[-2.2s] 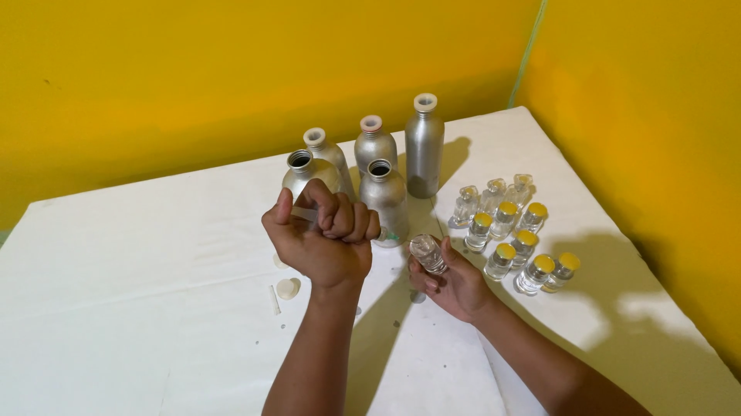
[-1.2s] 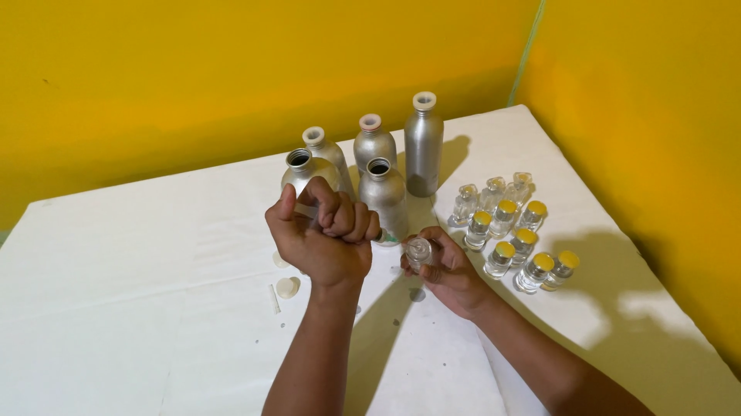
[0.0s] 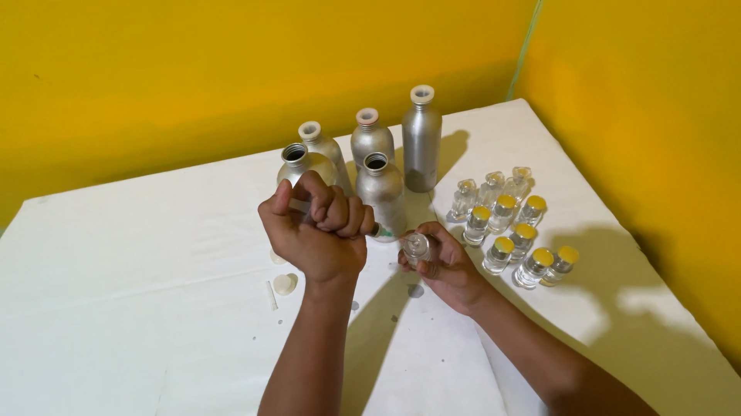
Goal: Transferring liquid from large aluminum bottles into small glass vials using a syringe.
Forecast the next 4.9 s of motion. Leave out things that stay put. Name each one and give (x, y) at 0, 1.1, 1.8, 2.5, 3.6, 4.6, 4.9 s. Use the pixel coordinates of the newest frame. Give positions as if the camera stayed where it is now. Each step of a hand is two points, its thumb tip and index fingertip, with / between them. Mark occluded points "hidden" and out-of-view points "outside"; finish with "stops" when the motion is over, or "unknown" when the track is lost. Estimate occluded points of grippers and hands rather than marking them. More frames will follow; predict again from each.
plastic syringe with green needle hub: (326, 215) (333, 212) (211, 149) (280, 119) (173, 172) (330, 228) (329, 226)
left hand: (278, 182)/(308, 218) (287, 179)/(313, 211) (177, 150)/(182, 132) (268, 109)/(291, 110) (101, 190)/(130, 149) (270, 209)/(317, 240) (262, 205)/(315, 240)

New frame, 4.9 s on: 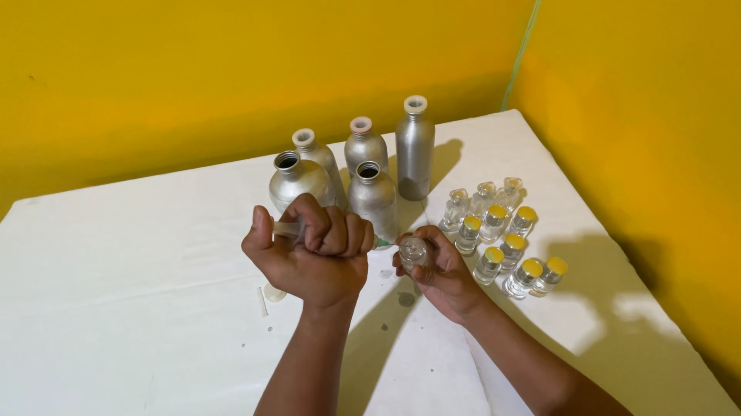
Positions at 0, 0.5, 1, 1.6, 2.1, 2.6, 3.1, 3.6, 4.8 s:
plastic syringe with green needle hub: (316, 233) (316, 233) (316, 233) (317, 233) (277, 233) (203, 163) (210, 160) (194, 205) (286, 250)
left hand: (249, 212)/(302, 248) (249, 209)/(300, 245) (251, 209)/(298, 246) (254, 209)/(300, 245) (202, 227)/(264, 247) (132, 158)/(200, 171) (145, 153)/(206, 165) (203, 199)/(184, 198) (288, 260)/(287, 261)

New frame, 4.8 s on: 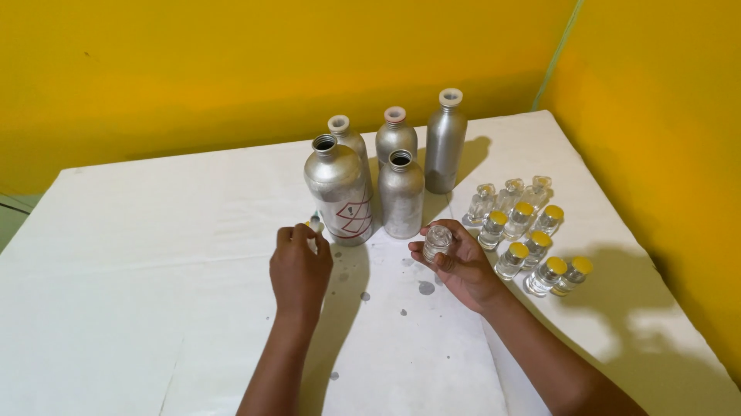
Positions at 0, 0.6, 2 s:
plastic syringe with green needle hub: (313, 230) (326, 233) (340, 264)
left hand: (314, 239)/(313, 240) (338, 251)/(335, 253) (318, 243)/(310, 245)

